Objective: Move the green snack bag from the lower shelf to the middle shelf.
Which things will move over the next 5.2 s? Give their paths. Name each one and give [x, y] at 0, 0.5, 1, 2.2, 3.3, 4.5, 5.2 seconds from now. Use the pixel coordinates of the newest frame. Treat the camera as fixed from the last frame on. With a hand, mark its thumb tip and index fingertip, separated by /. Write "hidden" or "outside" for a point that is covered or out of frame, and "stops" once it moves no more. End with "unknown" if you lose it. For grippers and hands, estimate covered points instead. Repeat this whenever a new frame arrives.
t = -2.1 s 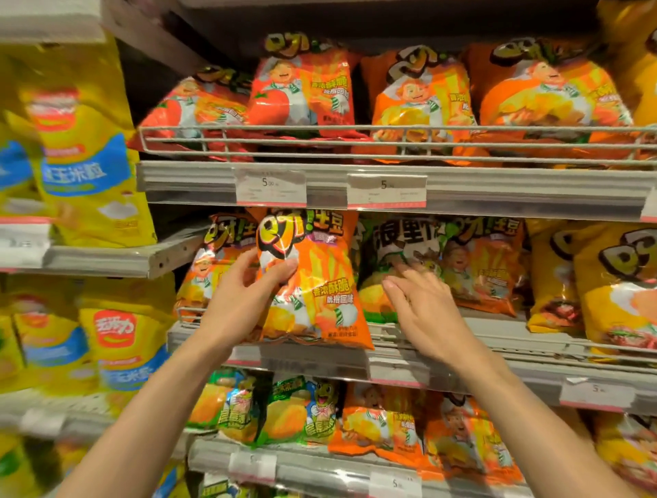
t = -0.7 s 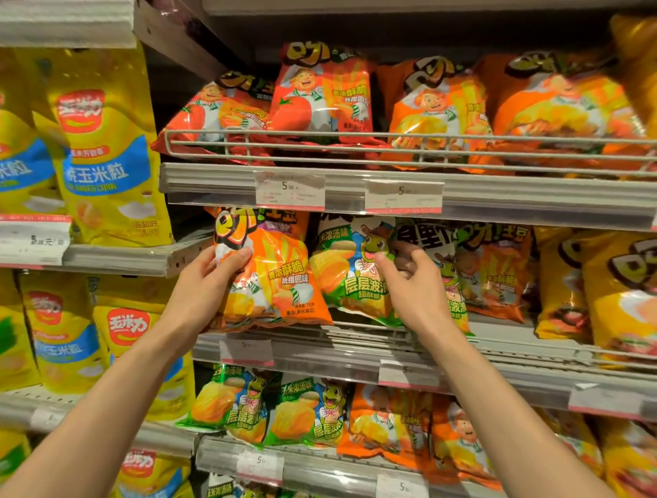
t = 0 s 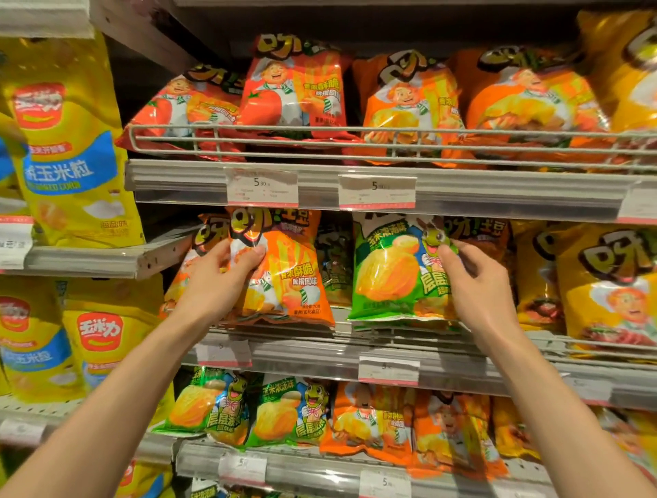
orange potato stick bag: [279, 267] [313, 267] [317, 270] [316, 272] [325, 267] [490, 276] [500, 285]
green corn snack bag: [402, 267] [416, 278] [413, 278] [395, 281] [252, 268] [305, 268] [308, 268]
left hand: [262, 244]/[257, 246] [299, 253]/[285, 248] [298, 258]/[276, 253] [283, 254]/[276, 245] [229, 251]/[208, 243] [293, 253]/[267, 247] [298, 265]/[271, 248]
right hand: [442, 242]/[440, 242] [464, 264]/[459, 257] [457, 261]/[454, 256] [440, 256]/[439, 249] [334, 269]/[356, 262] [475, 264]/[502, 245] [393, 275]/[428, 253]

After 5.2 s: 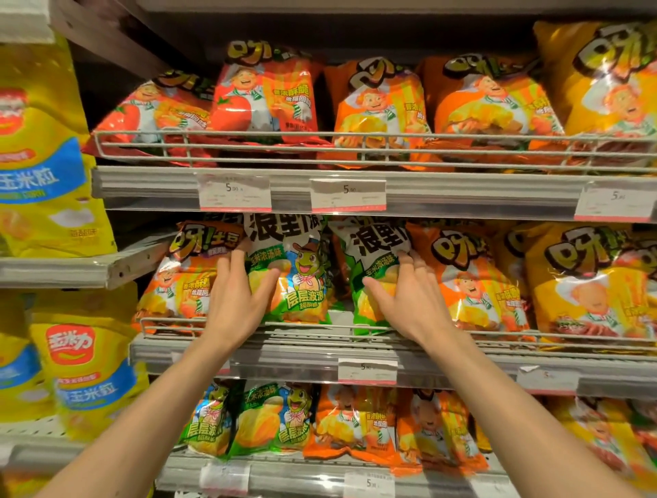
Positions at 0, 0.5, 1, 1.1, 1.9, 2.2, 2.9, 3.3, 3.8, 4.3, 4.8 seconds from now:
green corn snack bag: [378, 272] [377, 270] [374, 269] [372, 269] [374, 264] [369, 265] [347, 273] stops
orange potato stick bag: [188, 277] [188, 277] [188, 277] [188, 277] [188, 277] [188, 277] [188, 277] [197, 273] [200, 269] [185, 265] [177, 274]
left hand: [275, 270]/[248, 253] [274, 274]/[246, 255] [329, 273]/[328, 268] [345, 267]/[337, 258] [370, 278]/[340, 253] [346, 262]/[328, 246] [210, 278]/[184, 260] [219, 280]/[162, 273] [208, 262]/[174, 256] [189, 250]/[148, 236] [165, 257]/[134, 252]
right hand: [369, 276]/[404, 254] [392, 261]/[409, 250] [397, 250]/[406, 242] [394, 247]/[403, 239] [394, 247]/[401, 238] [382, 252]/[406, 245] [351, 261]/[390, 246] [348, 263]/[382, 245] [350, 264]/[380, 255] stops

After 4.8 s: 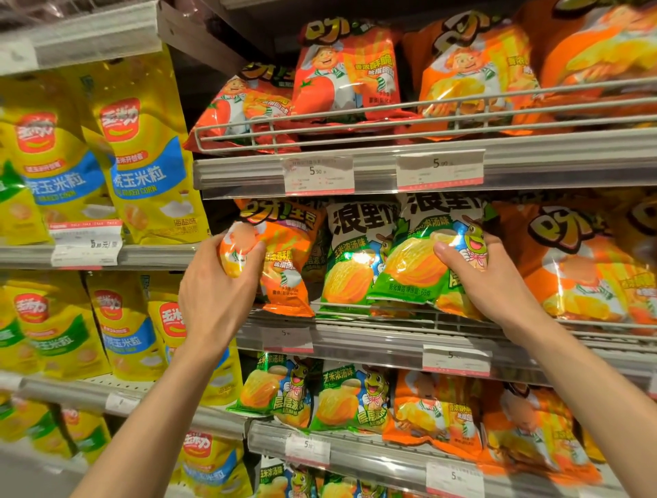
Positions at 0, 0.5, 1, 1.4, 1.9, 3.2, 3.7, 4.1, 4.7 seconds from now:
green corn snack bag: [358, 257] [358, 257] [358, 257] [358, 257] [358, 257] [378, 260] stops
green corn snack bag: [433, 255] [479, 253] [604, 264] [614, 264] [464, 254] [304, 255] [295, 252] stops
orange potato stick bag: [273, 256] [345, 256] [464, 252] [477, 260] hidden [468, 263] stops
left hand: [257, 241]/[229, 238] [327, 246]/[295, 241] [467, 246]/[409, 223] [450, 246]/[430, 245] [444, 233]/[411, 226] [289, 245]/[269, 224] [288, 243]/[265, 222] [300, 254]/[276, 223] [322, 255]/[305, 219]
right hand: [439, 244]/[465, 238] [480, 234]/[505, 220] [611, 249]/[612, 235] [629, 253]/[620, 237] [459, 229]/[476, 223] [364, 257]/[404, 241] [400, 255]/[425, 244] [401, 256]/[414, 237] [390, 263]/[400, 255]

